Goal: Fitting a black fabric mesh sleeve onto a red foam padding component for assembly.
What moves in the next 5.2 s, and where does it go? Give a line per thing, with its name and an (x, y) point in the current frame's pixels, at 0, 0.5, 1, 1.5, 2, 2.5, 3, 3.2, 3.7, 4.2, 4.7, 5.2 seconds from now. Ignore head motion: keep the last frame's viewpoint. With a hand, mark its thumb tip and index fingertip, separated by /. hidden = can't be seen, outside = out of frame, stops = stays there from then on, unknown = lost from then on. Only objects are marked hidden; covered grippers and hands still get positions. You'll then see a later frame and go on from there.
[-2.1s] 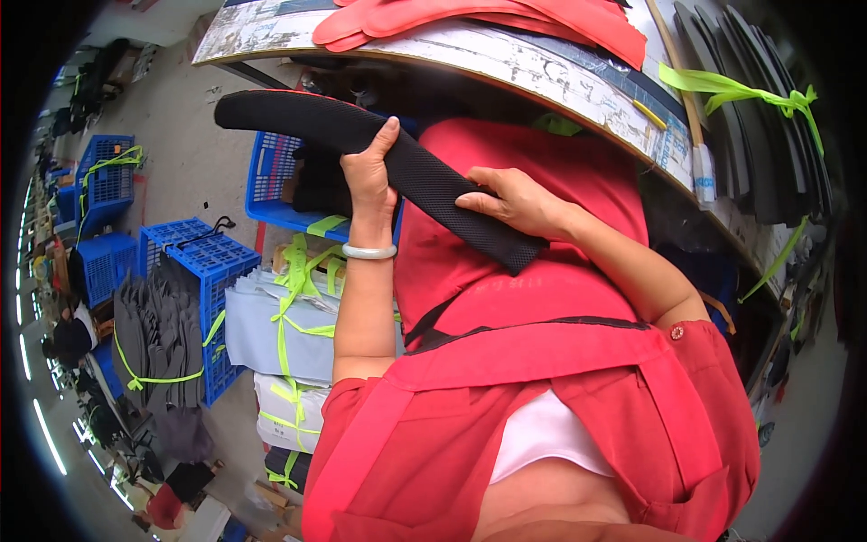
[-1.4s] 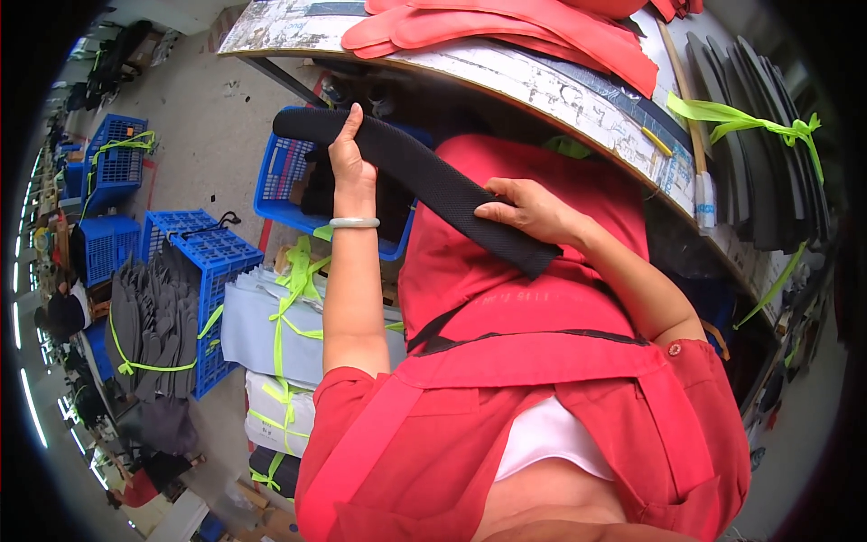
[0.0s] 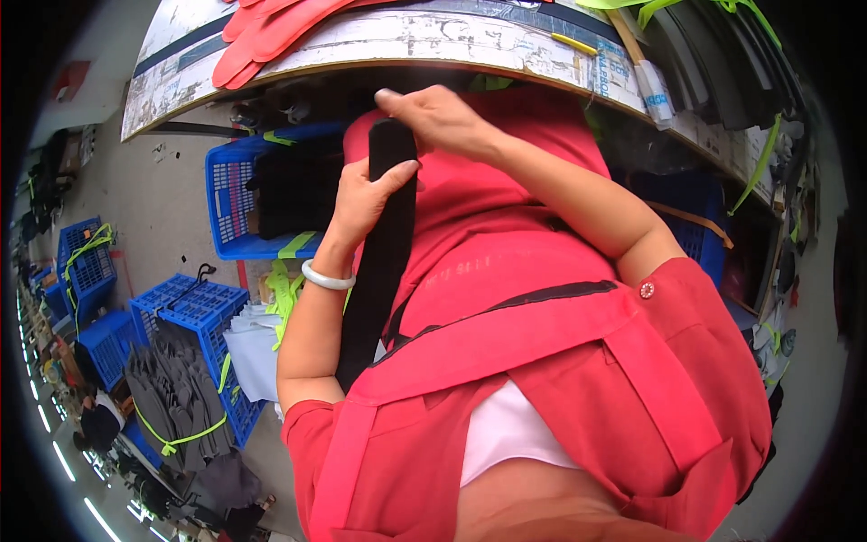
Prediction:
black mesh and red padded strap: (383, 244) (381, 238) (382, 250) (389, 246) (386, 243) (377, 241) (363, 237) (346, 236) (339, 240) (341, 236) (377, 266) (387, 253)
thin metal rod with white wrapping: hidden hidden hidden hidden hidden hidden hidden (545, 151) (510, 171) (539, 141) hidden hidden
left hand: (408, 161)/(410, 168) (406, 156)/(407, 163) (399, 163)/(413, 164) (413, 163)/(419, 160) (406, 195)/(422, 165) (412, 198)/(414, 181) (396, 190)/(403, 177) (361, 176)/(372, 163) (350, 181)/(362, 175) (354, 166)/(363, 162) (420, 184)/(379, 120) (421, 195)/(419, 191)
right hand: (381, 105)/(393, 131) (376, 135)/(388, 140) (426, 80)/(420, 107) (455, 105)/(454, 104) (519, 44)/(517, 37) (554, 44)/(557, 40) (533, 47)/(537, 47) (433, 154)/(420, 147) (399, 182)/(389, 176) (425, 134)/(409, 130) (390, 142)/(395, 139) (412, 103)/(413, 137)

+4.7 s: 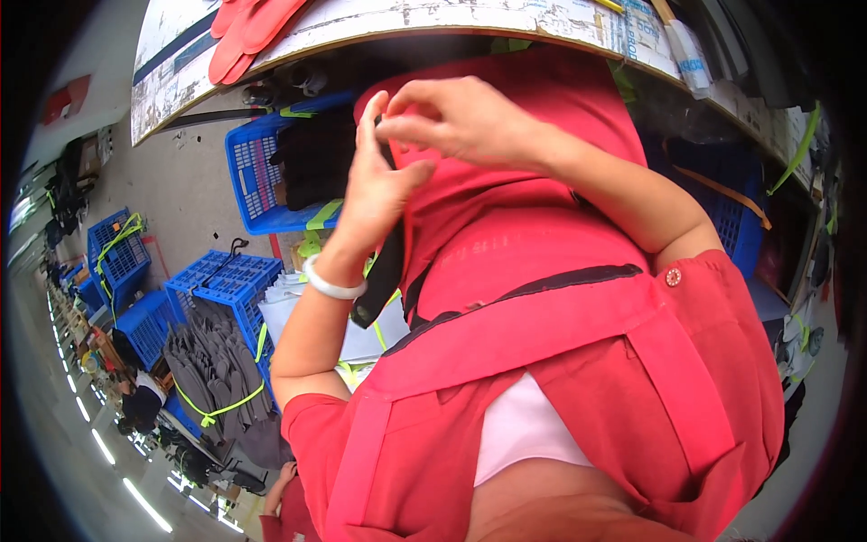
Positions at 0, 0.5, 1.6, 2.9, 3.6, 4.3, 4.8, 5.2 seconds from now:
black mesh and red padded strap: (389, 251) (403, 233) (267, 140) (308, 129) (365, 151) (288, 139) (298, 102) (306, 114)
left hand: (431, 163)/(382, 96) (435, 171)/(434, 166) (332, 141)/(337, 129) (365, 109)/(376, 93) (249, 192)/(259, 182) (390, 135)/(386, 124) (385, 133)/(392, 124) (395, 138)/(407, 129)
right hand: (392, 123)/(401, 116) (417, 75)/(424, 109) (385, 107)/(393, 123) (425, 96)/(420, 90) (450, 130)/(437, 124) (403, 106)/(418, 109) (398, 124)/(409, 111) (392, 129)/(409, 126)

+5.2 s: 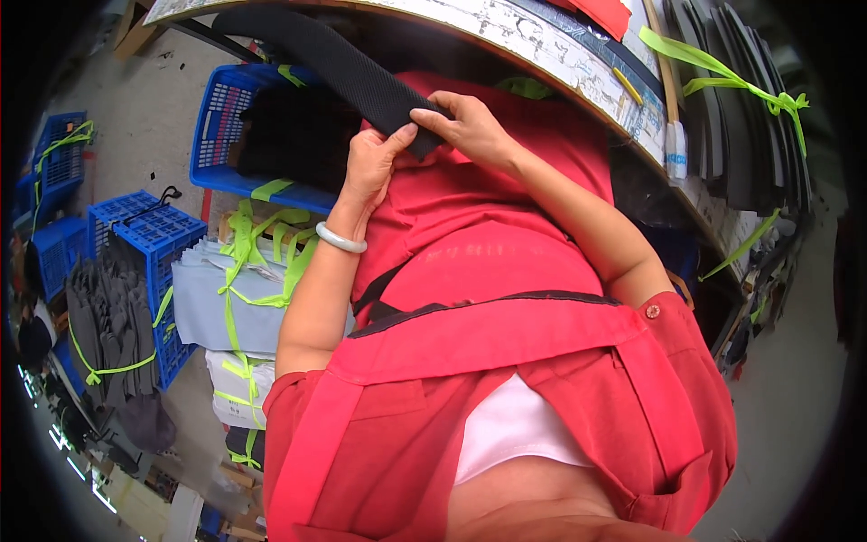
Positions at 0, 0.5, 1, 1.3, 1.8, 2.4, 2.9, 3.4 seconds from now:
black mesh and red padded strap: (339, 65) (346, 78) (317, 87) (320, 93) (319, 107) (311, 108) (328, 121) (273, 155)
left hand: (412, 125)/(423, 122) (383, 110)/(396, 109) (420, 124)/(422, 111) (373, 97)/(389, 93) (361, 98)/(380, 90) (374, 100)/(387, 91) (302, 105)/(315, 99) (285, 139)/(297, 130)
right hand: (414, 115)/(425, 120) (422, 117)/(427, 130) (423, 99)/(431, 114) (420, 109)/(430, 121) (424, 111)/(422, 105) (432, 118)/(424, 118) (437, 121)/(432, 118) (383, 117)/(396, 122)

